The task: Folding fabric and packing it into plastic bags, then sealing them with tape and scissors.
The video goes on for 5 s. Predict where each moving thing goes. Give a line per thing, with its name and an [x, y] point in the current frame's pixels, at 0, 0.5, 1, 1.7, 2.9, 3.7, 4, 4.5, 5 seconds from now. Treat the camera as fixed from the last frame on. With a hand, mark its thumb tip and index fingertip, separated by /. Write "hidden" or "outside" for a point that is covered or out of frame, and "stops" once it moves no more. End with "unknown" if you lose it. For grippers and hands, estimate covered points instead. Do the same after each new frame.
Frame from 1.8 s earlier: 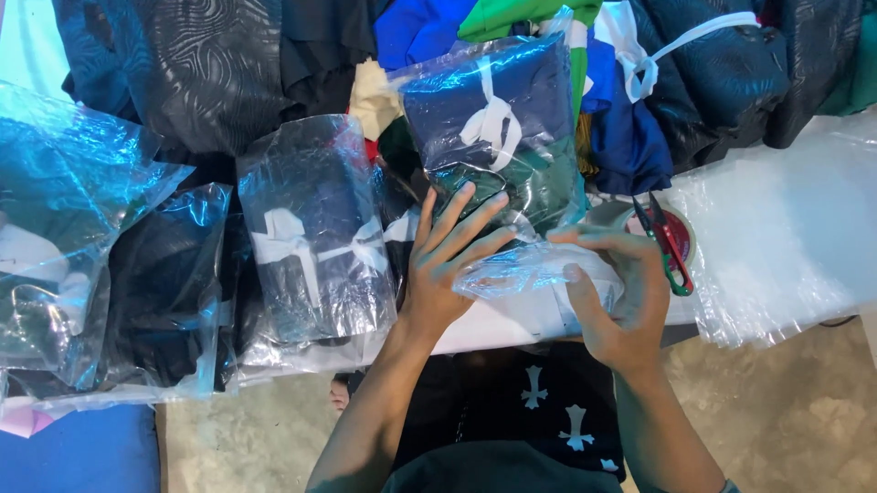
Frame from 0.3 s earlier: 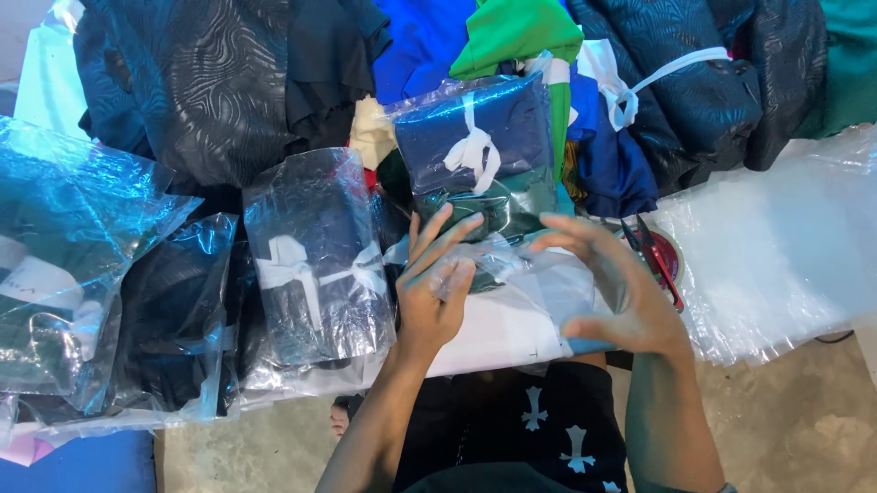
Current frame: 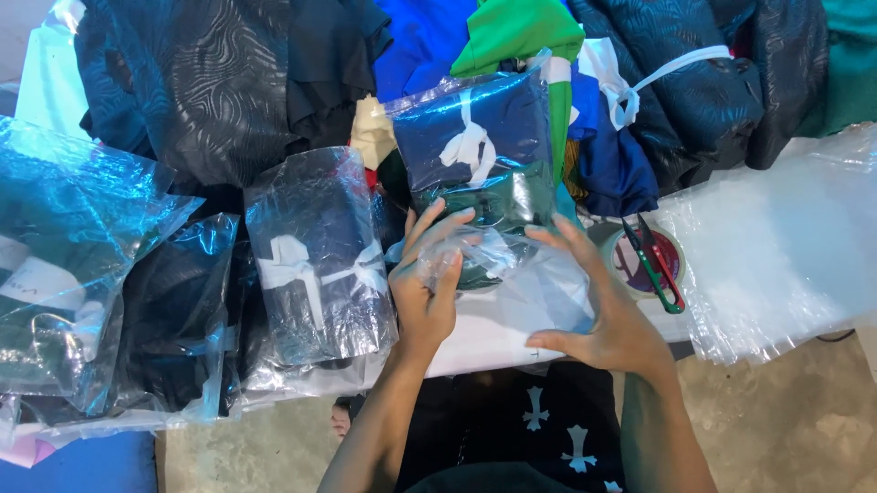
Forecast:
clear plastic bag of navy and green fabric: [480, 178] [474, 181] [474, 180] [473, 181] [532, 205] [509, 255] stops
left hand: [457, 250]/[485, 239] [432, 234]/[416, 198] [417, 228]/[419, 248] [415, 245]/[427, 207] [529, 297]/[466, 197] [457, 211]/[440, 170] [471, 200]/[439, 163] [473, 196]/[449, 148] [443, 173]/[451, 159]
right hand: [521, 339]/[557, 213] [517, 227]/[540, 207] [549, 287]/[595, 282] [516, 254]/[507, 199] [611, 230]/[614, 153] [541, 179]/[530, 214] [547, 168]/[510, 168] [550, 166]/[546, 161] [588, 160]/[535, 155]

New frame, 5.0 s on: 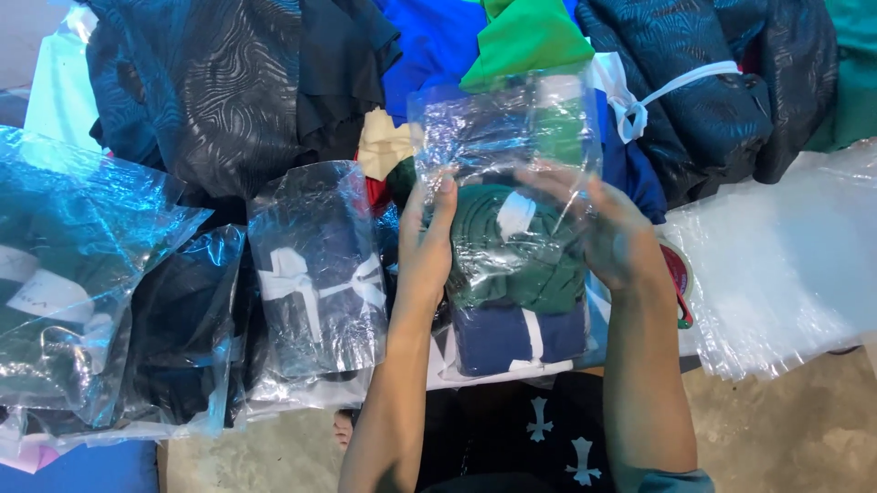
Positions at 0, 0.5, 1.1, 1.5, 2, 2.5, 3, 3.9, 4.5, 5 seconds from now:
left hand: [448, 185]/[455, 169] [430, 180]/[458, 185] [457, 177]/[455, 169] [475, 187]/[470, 193] [461, 186]/[466, 174] [446, 181]/[453, 165] [451, 183]/[466, 174] [457, 192]/[449, 171] [454, 188]/[448, 167] [419, 177]/[426, 162]
right hand: [593, 173]/[539, 167] [552, 186]/[544, 174] [560, 180]/[551, 175] [567, 173]/[556, 187] [576, 170]/[568, 169] [579, 171]/[567, 159] [582, 173]/[566, 160] [570, 190]/[564, 160] [578, 192]/[573, 185] [589, 168]/[579, 157]

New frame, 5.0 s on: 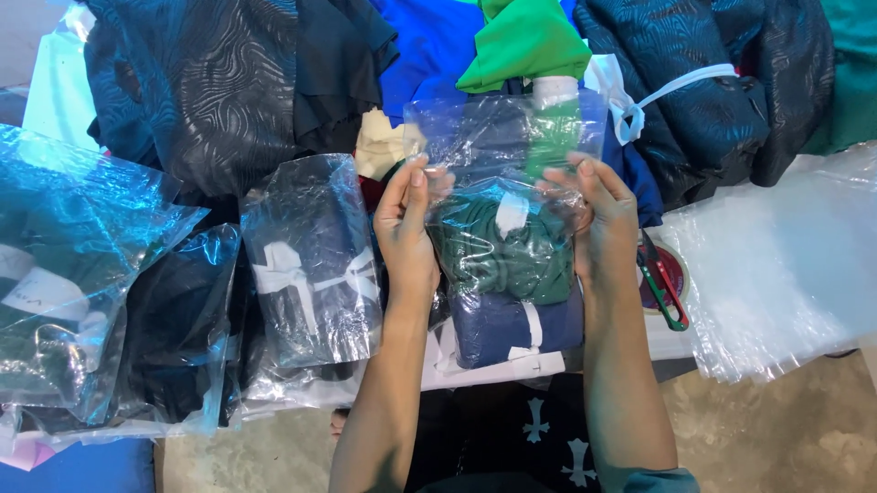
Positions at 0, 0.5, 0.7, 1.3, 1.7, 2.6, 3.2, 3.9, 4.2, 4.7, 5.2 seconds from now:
clear plastic bag of navy and green fabric: [510, 263] [510, 264] [512, 265] [509, 263] [508, 269] [517, 270] [508, 268] [503, 270] [502, 276] [498, 273] [528, 271]
left hand: [417, 176]/[424, 161] [452, 188]/[431, 150] [467, 192]/[450, 170] [448, 194]/[454, 175] [426, 203]/[428, 231] [523, 220]/[517, 210] [519, 237]/[514, 247] [515, 223]/[487, 234] [518, 238]/[495, 253] [497, 228]/[485, 255] [578, 243]/[565, 244]
right hand: [586, 168]/[576, 158] [571, 173]/[561, 153] [555, 188]/[551, 171] [559, 190]/[561, 168] [555, 201]/[572, 212] [566, 198]/[572, 204] [538, 217]/[536, 232] [531, 208]/[550, 247] [540, 216]/[556, 270] [534, 209]/[550, 270] [591, 231]/[585, 262]

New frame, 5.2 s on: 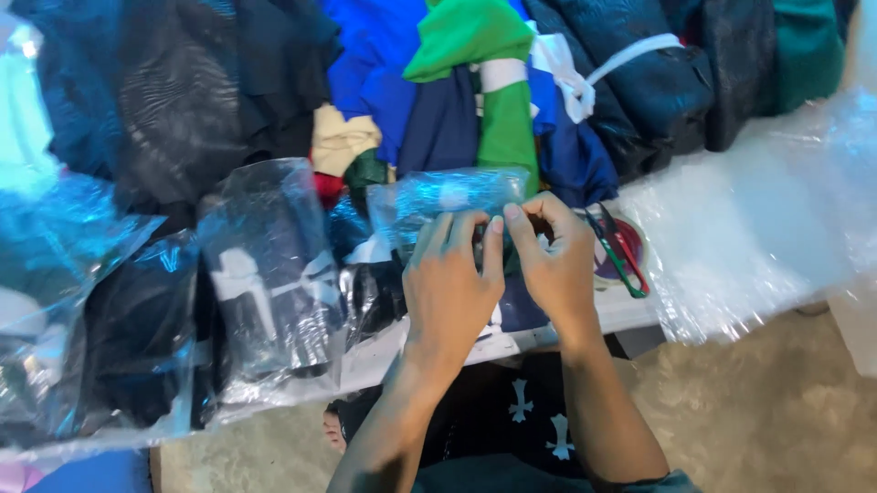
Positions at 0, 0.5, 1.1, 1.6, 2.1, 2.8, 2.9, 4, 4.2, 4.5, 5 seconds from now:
roll of clear tape with red core: [612, 249] [571, 222] [504, 177] [388, 189] [415, 171] [434, 176] [421, 183] [402, 193] [416, 195] [418, 177] [391, 184]
red and green thread snips: [619, 253] [590, 223] [536, 165] [414, 187] [478, 184] [502, 176] [482, 177] [490, 197] [487, 190] [495, 198] [501, 189]
left hand: [498, 219]/[490, 221] [589, 219]/[570, 202] [489, 183]/[452, 145] [403, 219]/[353, 158] [440, 236]/[365, 156] [457, 232]/[368, 169] [450, 238]/[360, 183] [418, 234]/[336, 185] [427, 234]/[339, 178] [451, 239]/[337, 168] [429, 220]/[344, 178]
right hand: [514, 205]/[513, 236] [565, 265]/[599, 195] [494, 223]/[539, 125] [413, 247]/[410, 159] [458, 197]/[451, 161] [500, 191]/[487, 181] [479, 183]/[461, 195] [479, 199]/[463, 196] [470, 201]/[463, 223] [478, 204]/[476, 229] [470, 186]/[460, 175]

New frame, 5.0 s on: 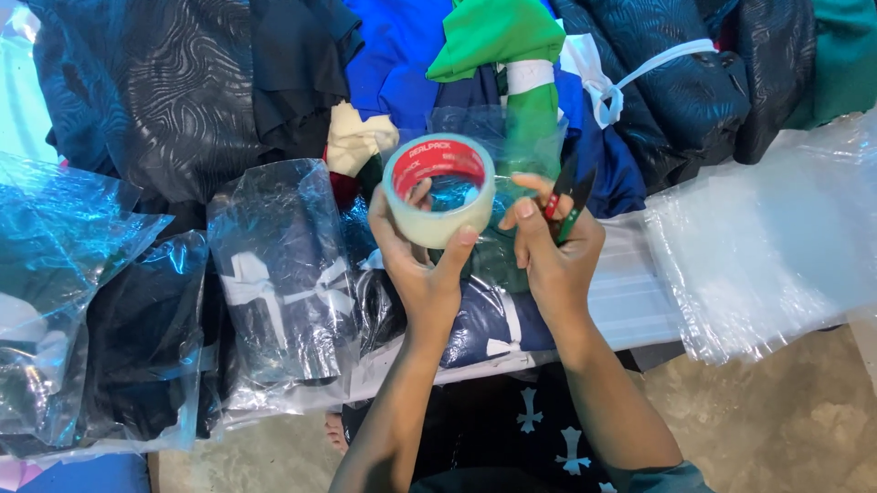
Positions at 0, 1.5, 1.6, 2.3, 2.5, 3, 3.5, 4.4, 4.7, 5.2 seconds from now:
roll of clear tape with red core: [440, 190] [431, 194] [426, 193] [444, 184] [453, 182] stops
red and green thread snips: [563, 205] [549, 207] [548, 203] [529, 222] [535, 223] [530, 222] [537, 226] [544, 215] [534, 216] [534, 224]
left hand: [478, 231]/[389, 180] [465, 220]/[383, 181] [459, 222]/[381, 183] [487, 219]/[410, 186] [498, 219]/[407, 172] [505, 227]/[427, 174] [510, 227]/[435, 174] stops
right hand: [526, 199]/[514, 185] [521, 202]/[512, 202] [516, 202]/[508, 197] [485, 222]/[498, 185] [495, 216]/[510, 189] [499, 221]/[522, 185] [505, 220]/[521, 201] [508, 211]/[518, 202] [504, 211]/[521, 182] [507, 213]/[530, 179]

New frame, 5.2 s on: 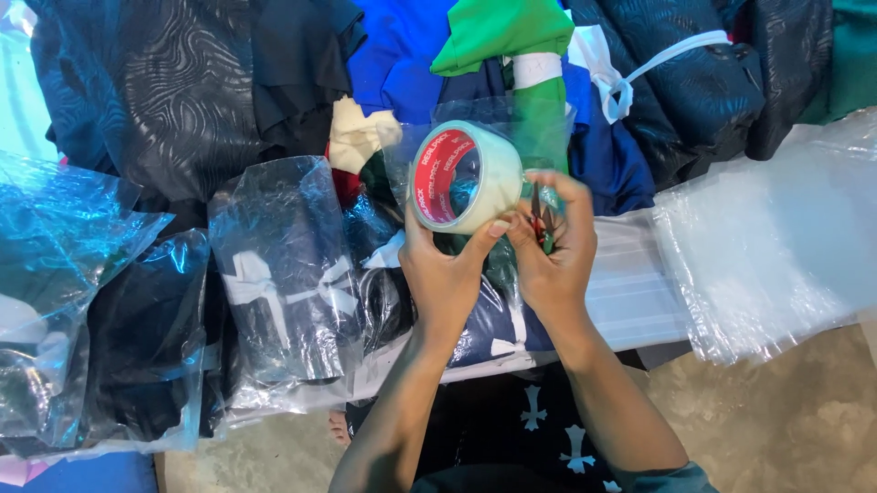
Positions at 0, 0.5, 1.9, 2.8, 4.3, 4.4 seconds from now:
roll of clear tape with red core: [466, 178] [467, 177] [460, 180] [434, 193] stops
red and green thread snips: [541, 222] [542, 220] [538, 221] [522, 224] [499, 220] [498, 221]
left hand: [518, 220]/[438, 175] [518, 217]/[438, 176] [514, 219]/[429, 176] [490, 227]/[392, 187] stops
right hand: [514, 211]/[538, 176] [514, 212]/[518, 209] [504, 213]/[510, 209] [502, 205]/[490, 206] [491, 215]/[485, 207] [489, 219]/[485, 212]

